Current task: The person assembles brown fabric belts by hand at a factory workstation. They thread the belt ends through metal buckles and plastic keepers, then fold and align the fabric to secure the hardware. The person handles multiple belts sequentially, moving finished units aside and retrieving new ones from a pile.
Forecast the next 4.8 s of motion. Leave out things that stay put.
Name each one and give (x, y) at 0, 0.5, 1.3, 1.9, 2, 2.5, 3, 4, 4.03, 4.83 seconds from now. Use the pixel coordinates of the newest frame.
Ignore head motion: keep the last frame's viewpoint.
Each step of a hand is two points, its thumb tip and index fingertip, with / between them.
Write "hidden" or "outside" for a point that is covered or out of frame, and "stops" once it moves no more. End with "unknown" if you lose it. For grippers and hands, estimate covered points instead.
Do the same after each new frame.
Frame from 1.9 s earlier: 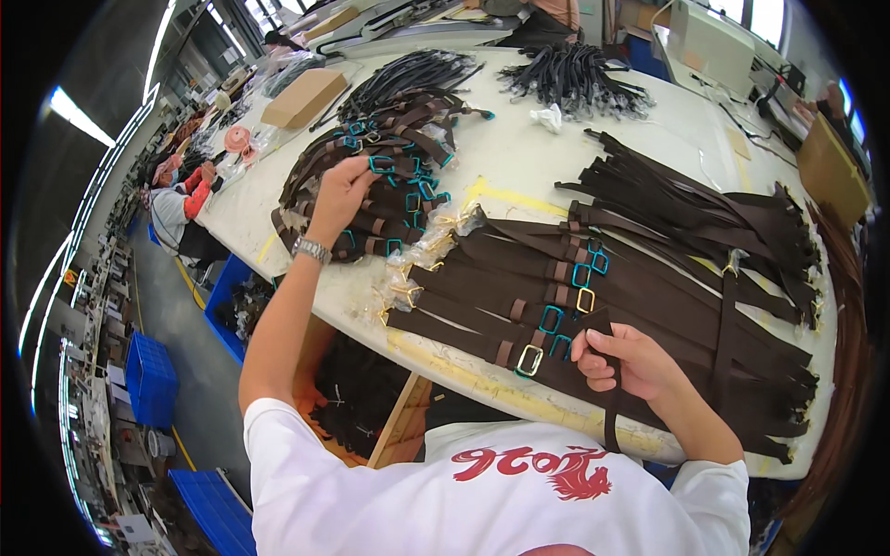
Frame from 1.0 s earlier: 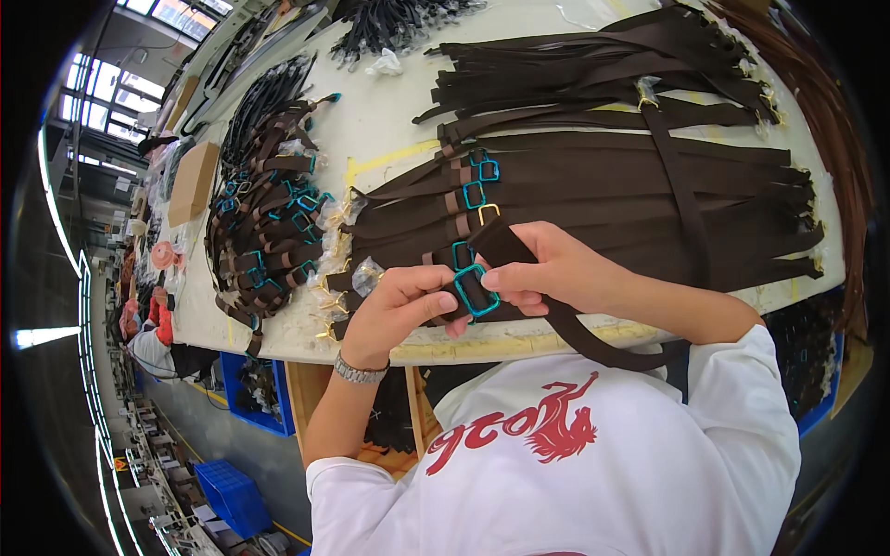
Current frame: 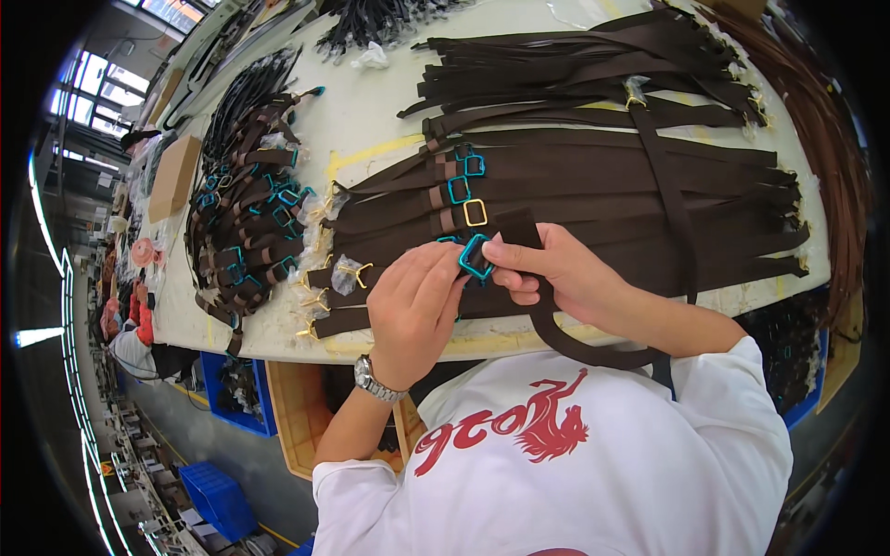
long brown fabric strap with gold clasp: (690, 278) (685, 284) (661, 279) (656, 282) (656, 284) (653, 283) (604, 265) (561, 349) (560, 351) (542, 300)
short brown strap with teal buckle: (476, 257) (477, 308) (407, 311) (415, 334) (418, 336) (414, 340) (377, 313) (412, 298) (407, 298) (545, 265)
left hand: (465, 284)/(463, 246) (485, 336)/(482, 277) (475, 370)/(469, 313) (483, 400)/(484, 351) (485, 402)/(486, 353) (487, 400)/(485, 352) (487, 380)/(486, 337) (493, 340)/(481, 344) (487, 338)/(480, 348) (508, 355)/(520, 348)
right hand: (487, 250)/(497, 266) (483, 303)/(505, 301) (489, 336)/(500, 361) (498, 376)/(510, 399) (498, 375)/(506, 399) (495, 375)/(504, 400) (497, 351)/(474, 298) (530, 332)/(525, 304) (532, 337)/(525, 305) (574, 297)/(554, 239)

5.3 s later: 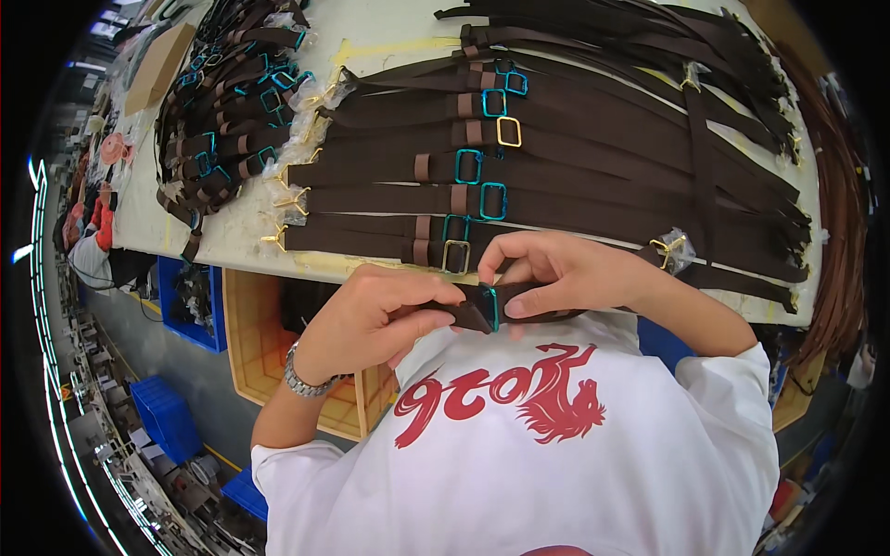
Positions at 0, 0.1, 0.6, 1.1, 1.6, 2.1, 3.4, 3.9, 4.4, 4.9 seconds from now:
long brown fabric strap with gold clasp: (705, 250) (701, 251) (697, 271) (684, 289) (688, 281) (689, 276) (681, 277) (682, 280) stops
short brown strap with teal buckle: (521, 299) (519, 303) (521, 314) (527, 322) (535, 308) (528, 308) (537, 321) (535, 314) (539, 307) (529, 332)
left hand: (449, 325)/(458, 314) (452, 329)/(461, 318) (445, 327)/(445, 326) (473, 349)/(459, 365) (483, 319)/(478, 342) (477, 313)/(475, 335) (483, 343)/(483, 353) (486, 330)/(488, 334) (486, 319)/(494, 309) (509, 314)/(503, 286)
right hand: (507, 313)/(477, 291) (506, 318)/(476, 299) (501, 332)/(479, 312) (506, 343)/(484, 323) (521, 337)/(494, 291) (507, 346)/(482, 275) (516, 363)/(490, 307) (512, 359)/(493, 300) (511, 352)/(499, 291) (502, 387)/(487, 341)

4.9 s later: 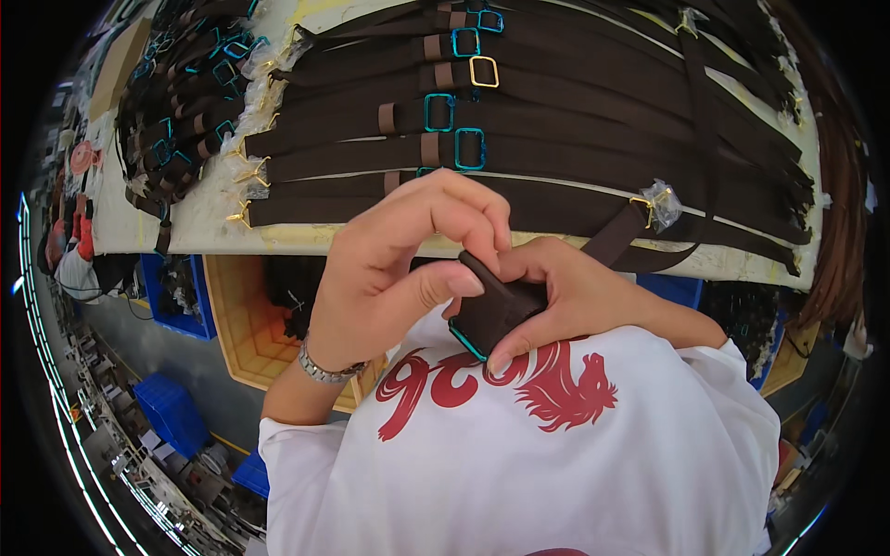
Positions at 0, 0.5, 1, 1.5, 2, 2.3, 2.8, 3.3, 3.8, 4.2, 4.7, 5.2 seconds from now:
long brown fabric strap with gold clasp: (693, 249) (708, 209) (702, 190) (715, 228) (721, 232) (724, 236) (727, 241) (725, 242) (725, 245) stops
short brown strap with teal buckle: (517, 303) (530, 257) (504, 157) (548, 151) (553, 166) (554, 164) (538, 182) (527, 174) (517, 175) (471, 223) (446, 251) (433, 303)
left hand: (491, 286)/(483, 250) (462, 303)/(467, 289) (466, 217)/(472, 206) (491, 234)/(495, 214) (499, 227)/(492, 228) (505, 241)/(498, 234) (507, 250)/(498, 241) (508, 223)/(494, 207) (499, 183)/(487, 187) (448, 261)/(435, 214) (397, 233)/(390, 282) (393, 295)/(403, 265)
right hand: (490, 365)/(471, 311) (536, 288)/(494, 247) (536, 161)/(516, 118) (540, 147)/(475, 170) (493, 191)/(485, 203) (495, 195)/(500, 198) (539, 115)/(526, 166) (532, 130)/(505, 202) (527, 132)/(483, 166) (483, 186)/(429, 252) (457, 300)/(453, 246) (487, 317)/(485, 294)

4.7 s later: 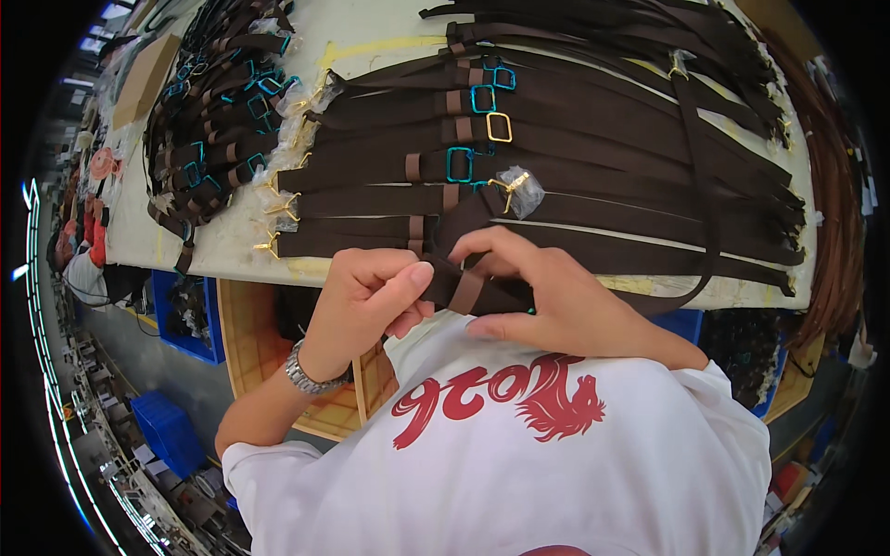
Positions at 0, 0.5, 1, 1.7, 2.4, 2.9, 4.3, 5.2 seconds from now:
long brown fabric strap with gold clasp: (705, 275) (701, 273) (683, 273) (688, 267) (680, 274) (675, 258) (647, 252) (665, 261)
short brown strap with teal buckle: (466, 285) (457, 328) (487, 367) (476, 352) (497, 356) (443, 358) (460, 206) (585, 201)
left hand: (425, 268)/(415, 312) (428, 317)/(432, 295) (414, 340)/(393, 334) (470, 371)/(470, 341) (481, 393)/(491, 321) (442, 389)/(430, 364) (315, 201)/(292, 221) (423, 204)/(421, 198)
right hand: (475, 328)/(472, 281) (503, 341)/(501, 321) (546, 392)/(558, 372) (527, 367)/(516, 334) (510, 344)/(529, 367) (593, 356)/(607, 359) (796, 242)/(802, 238) (592, 18)/(589, 8)

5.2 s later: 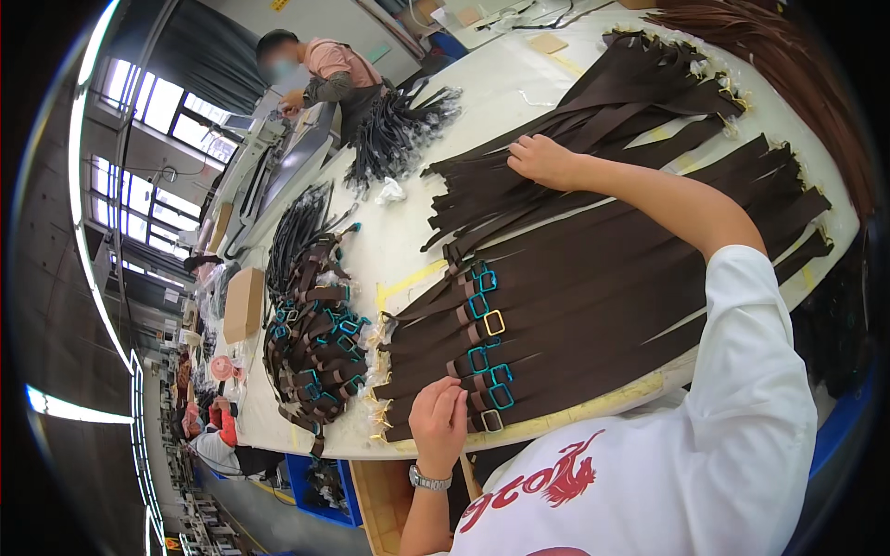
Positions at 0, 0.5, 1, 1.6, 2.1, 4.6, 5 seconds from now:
long brown fabric strap with gold clasp: (563, 142) (525, 133) (484, 236) (490, 244) (541, 349) (505, 385) (518, 406)
left hand: (463, 393)/(459, 391) (491, 382)/(486, 378) (343, 285)/(361, 274) (335, 376)/(355, 356) (483, 334)/(514, 327) (480, 425)/(448, 389) (480, 428)/(450, 395)
right hand: (531, 169)/(522, 165) (512, 147)/(508, 128) (500, 243)/(482, 223) (660, 12)/(646, 2) (511, 301)/(498, 288) (466, 371)/(475, 380) (482, 395)/(495, 422)

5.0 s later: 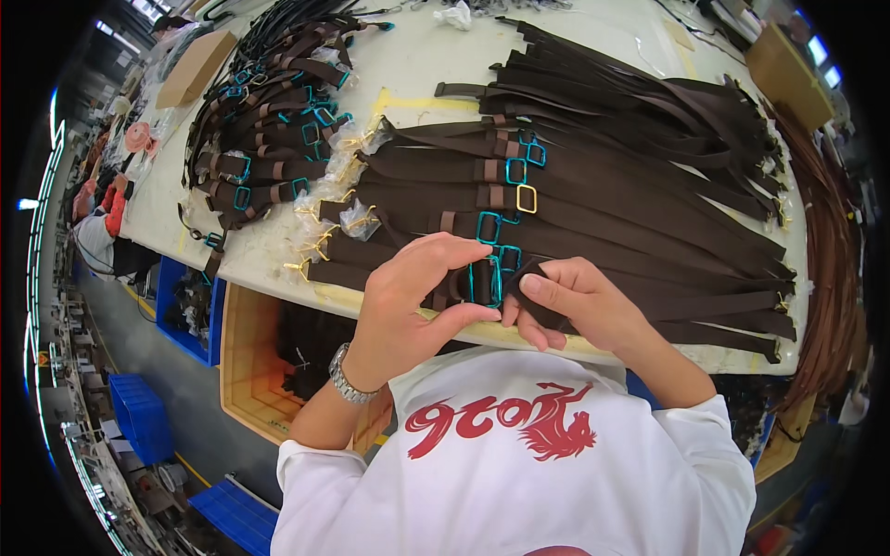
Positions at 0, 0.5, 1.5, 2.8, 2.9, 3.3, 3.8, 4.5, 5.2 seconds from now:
long brown fabric strap with gold clasp: (549, 309) (629, 318) (615, 319) (551, 364) (551, 363) (542, 357) (543, 361) (555, 363) (565, 360)
short brown strap with teal buckle: (466, 284) (457, 315) (466, 355) (410, 285) (416, 281) (428, 266) (422, 269) (424, 276) (424, 287)
left hand: (490, 313)/(484, 253) (487, 364)/(499, 299) (493, 392)/(505, 331) (525, 358)/(502, 350) (527, 358)/(498, 353) (516, 348)/(494, 345) (521, 349)/(494, 344) (520, 376)/(524, 329) (526, 369)/(532, 326)
right hand: (526, 275)/(511, 314) (509, 326)/(520, 371) (515, 349)/(511, 375) (537, 345)/(525, 325) (539, 346)/(524, 327) (536, 337)/(515, 325) (531, 330)/(514, 318) (538, 336)/(527, 346) (543, 330)/(533, 334)

